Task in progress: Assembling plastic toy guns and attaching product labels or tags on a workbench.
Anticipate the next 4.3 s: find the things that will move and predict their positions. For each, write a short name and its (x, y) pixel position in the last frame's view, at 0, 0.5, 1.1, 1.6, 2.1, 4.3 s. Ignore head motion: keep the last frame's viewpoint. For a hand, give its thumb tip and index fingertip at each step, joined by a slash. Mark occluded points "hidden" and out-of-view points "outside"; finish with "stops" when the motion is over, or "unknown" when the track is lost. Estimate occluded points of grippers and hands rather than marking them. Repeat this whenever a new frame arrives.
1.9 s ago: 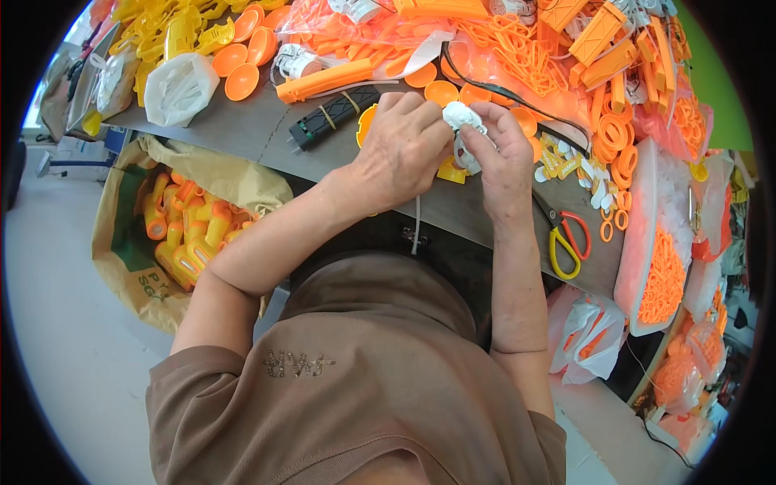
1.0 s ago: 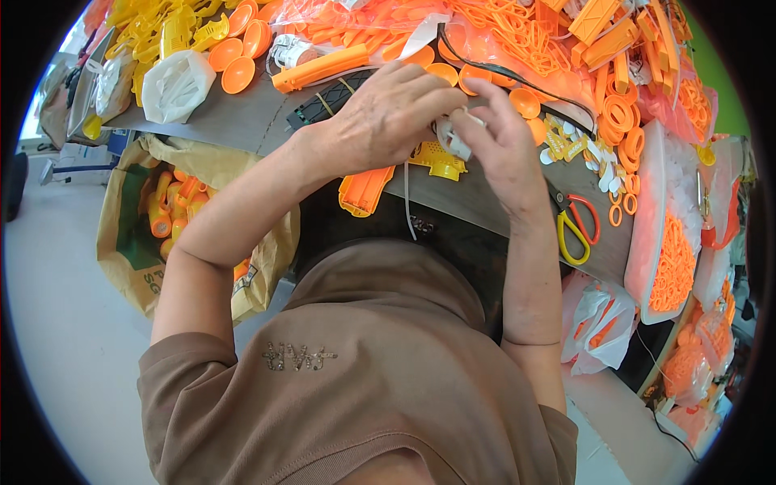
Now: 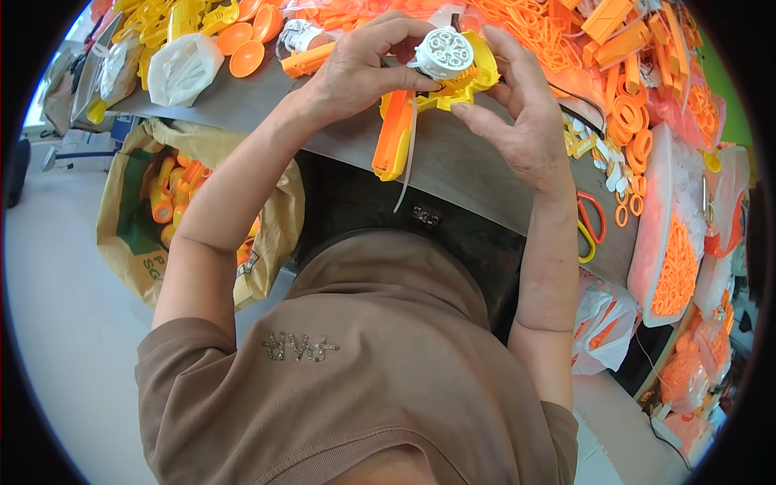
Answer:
yellow toy gun half with orange battery compartment: (406, 103) (399, 107) (400, 118) (409, 139) (426, 106) (425, 100)
white motor unit with clear tube: (443, 55) (446, 60) (456, 72) (489, 99) (481, 91) (481, 91)
scissors with red and yellow handles: (584, 221) (584, 221) (584, 221) (584, 221) (584, 221) (459, 262)
left hand: (426, 84)/(438, 42) (419, 88)/(435, 47) (427, 99)/(449, 54) (463, 107)/(482, 79) (414, 146)/(422, 100) (437, 222)/(450, 211)
right hand: (462, 107)/(483, 32) (453, 110)/(483, 38) (448, 122)/(493, 50) (481, 135)/(505, 84) (395, 225)/(394, 217) (442, 273)/(451, 234)

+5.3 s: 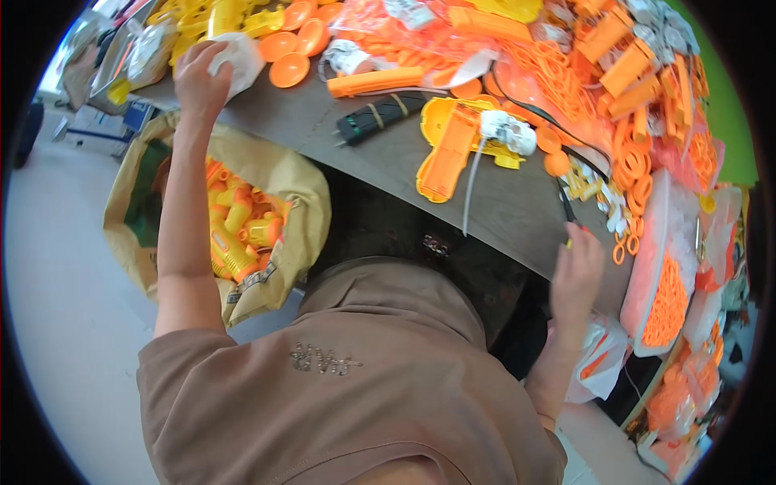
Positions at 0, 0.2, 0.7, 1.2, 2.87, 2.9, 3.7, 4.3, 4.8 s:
scissors with red and yellow handles: (571, 222) (590, 246) stops
translucent round plastic cap: hidden hidden hidden hidden (606, 209) (596, 208) (545, 196) (527, 202) (524, 202)
left hand: (223, 59)/(224, 43) (342, 103)/(352, 79) (495, 230)/(503, 221) (510, 224)/(510, 217) (527, 212)/(526, 204) (529, 211)/(528, 204) (523, 194)/(521, 191) (512, 194)/(517, 188) (508, 201)/(512, 189)
right hand: (563, 250)/(570, 228) (461, 237)/(476, 225) (512, 231)/(514, 227) (615, 218)/(617, 206) (630, 218)/(620, 209) (614, 217)/(603, 210) (561, 209)/(553, 183) (528, 221)/(544, 186) (521, 222)/(541, 191)

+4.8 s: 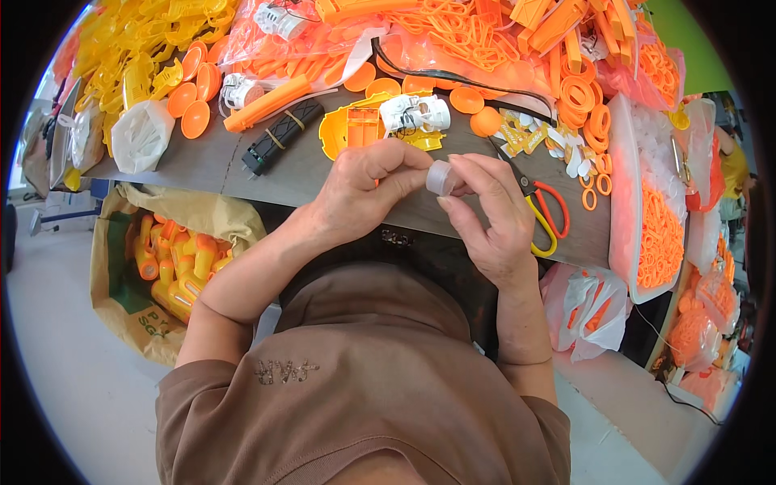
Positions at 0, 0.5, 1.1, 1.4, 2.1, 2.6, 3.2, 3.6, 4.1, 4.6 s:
yellow toy gun half with orange battery compartment: (363, 126) (363, 126) (363, 126) (363, 126) (359, 173) (355, 166) (349, 163) (343, 158) (355, 168) (359, 162)
white motor unit with clear tube: (415, 114) (415, 114) (415, 114) (415, 114) (429, 115) (430, 113) (424, 109) (420, 108) (424, 124) (413, 130)
translucent round plastic cap: (441, 178) (429, 228) (428, 145) (429, 143) (426, 139) (421, 132) (412, 125) (408, 123) (420, 137) (432, 153)
left hand: (425, 182)/(427, 167) (422, 233)/(432, 210) (422, 159)/(434, 131) (422, 168)/(435, 132) (415, 146)/(433, 129) (418, 134)/(431, 119) (413, 130)/(421, 116) (401, 132)/(415, 116) (405, 170)/(428, 157) (345, 184)/(344, 138)
right hand: (448, 199)/(454, 161) (427, 225)/(425, 217) (524, 158)/(504, 146) (435, 145)/(430, 148) (452, 150)/(447, 131) (449, 157)/(434, 134) (442, 165)/(429, 130) (427, 169)/(423, 129) (427, 160)/(429, 153) (461, 145)/(470, 138)

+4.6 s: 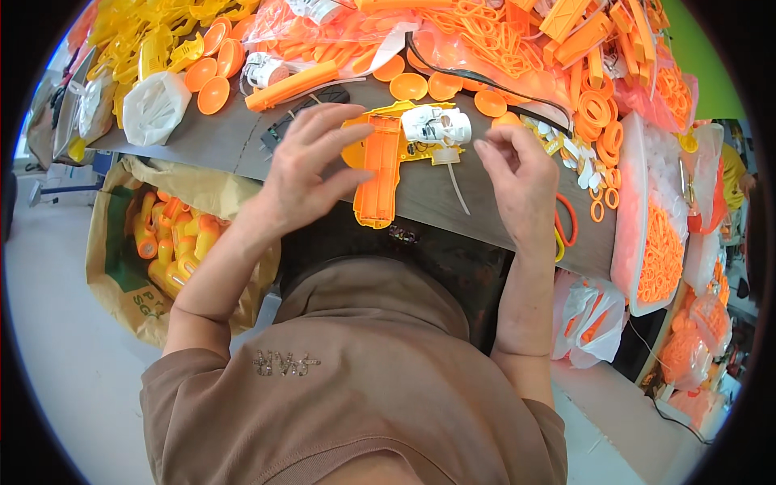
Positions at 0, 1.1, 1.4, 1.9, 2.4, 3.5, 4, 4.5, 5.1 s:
yellow toy gun half with orange battery compartment: (382, 153) (387, 151) (391, 140) (393, 141) (397, 136) (397, 142) stops
white motor unit with clear tube: (436, 126) (425, 123) (428, 118) (452, 121) stops
orange ring trigger: hidden hidden hidden hidden (599, 199) (421, 157) (420, 164) (423, 158) (418, 164)
left hand: (365, 173)/(369, 127) (391, 197)/(398, 128) (393, 193)/(397, 122) (393, 186)/(387, 110) (407, 215)/(416, 166) (400, 185)/(408, 129) (398, 193)/(417, 131) (401, 194)/(421, 125) (400, 193)/(423, 141)
right hand: (482, 146)/(491, 140) (441, 142)/(439, 134) (451, 134)/(452, 124) (646, 229)/(650, 234) (600, 202)/(598, 189) (425, 175)/(426, 164) (427, 185)/(430, 179) stops

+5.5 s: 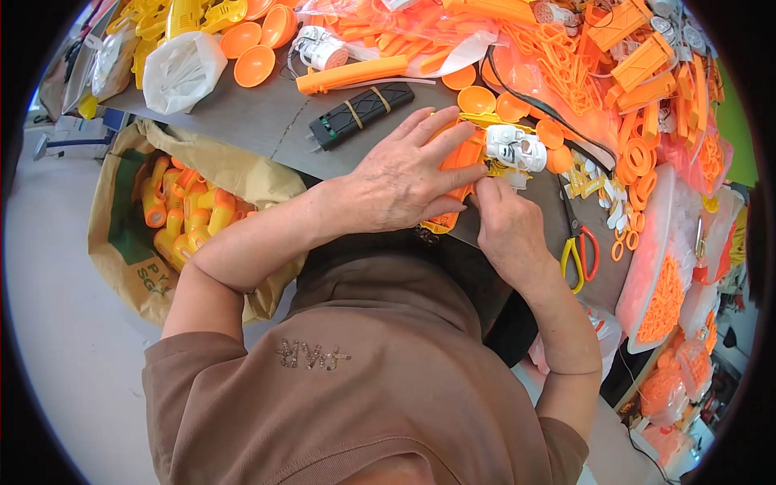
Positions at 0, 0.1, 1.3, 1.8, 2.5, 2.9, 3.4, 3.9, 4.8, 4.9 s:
yellow toy gun half with orange battery compartment: (462, 160) (461, 161) (457, 158) (453, 160) (442, 156) (444, 149) (473, 156) stops
black battery pack with rubber bands: (361, 114) (361, 114) (463, 60) (461, 72) (448, 71) (413, 37) (385, 131) (369, 132) stops
left hand: (453, 208)/(482, 169) (452, 209)/(480, 169) (485, 106)/(478, 74) (473, 120)/(467, 83) (438, 105)/(437, 84) (388, 50)/(399, 30) (363, 148)/(353, 127) (310, 50)/(301, 21) outside outside
right hand: (479, 200)/(482, 195) (480, 200)/(484, 195) (431, 235)/(444, 197) (426, 237)/(438, 197) (418, 223)/(434, 190) (403, 225)/(431, 184) (458, 211)/(488, 172) (468, 148)/(478, 124) (436, 247)/(440, 230) (436, 249)/(441, 231)

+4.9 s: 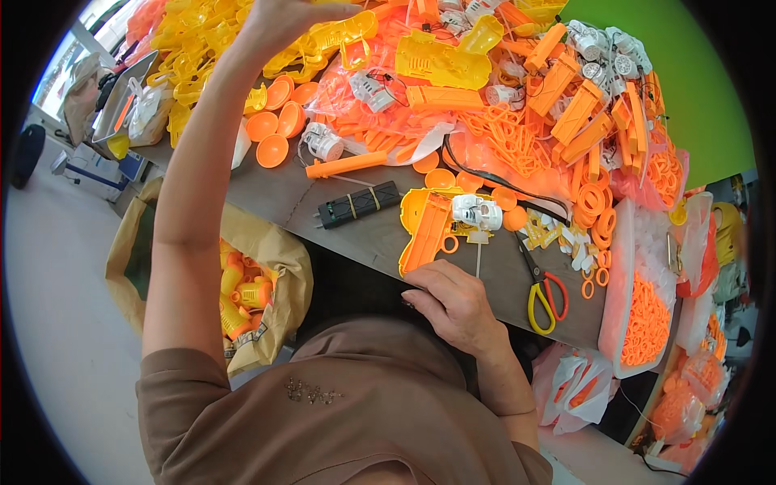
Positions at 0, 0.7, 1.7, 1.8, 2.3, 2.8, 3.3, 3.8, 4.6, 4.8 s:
yellow toy gun half with orange battery compartment: (433, 222) (433, 222) (424, 238) (425, 238) (422, 242) (422, 242) (432, 247) (443, 276) (451, 259) (445, 259)
white motor unit with clear tube: (478, 212) (478, 212) hidden hidden hidden hidden hidden (522, 234) (516, 259) (506, 259)
orange ring trigger: (450, 244) (450, 244) (450, 244) (450, 244) (449, 245) (445, 247) (460, 254) (473, 284) hidden hidden
yellow vented toy gun cover half: (321, 40) (444, 262) (452, 208) (453, 209) (453, 212) (452, 213) (465, 215) (464, 242) (456, 266) (448, 265)
left hand: (347, 12)/(322, 5) (374, 344)/(387, 294) (433, 227)/(430, 183) (434, 228)/(432, 184) (434, 233)/(436, 190) (430, 234)/(431, 191) (445, 230)/(445, 180) (437, 293)/(463, 242) (417, 304)/(440, 234) (409, 301)/(434, 231)
right hand: (411, 296)/(412, 280) (469, 299)/(465, 271) (502, 261)/(501, 250) (501, 260)/(499, 249) (491, 244)/(497, 229) (477, 234)/(488, 210) (493, 242)/(512, 211) (494, 279)/(527, 209) (463, 299)/(496, 215) (453, 289)/(490, 213)

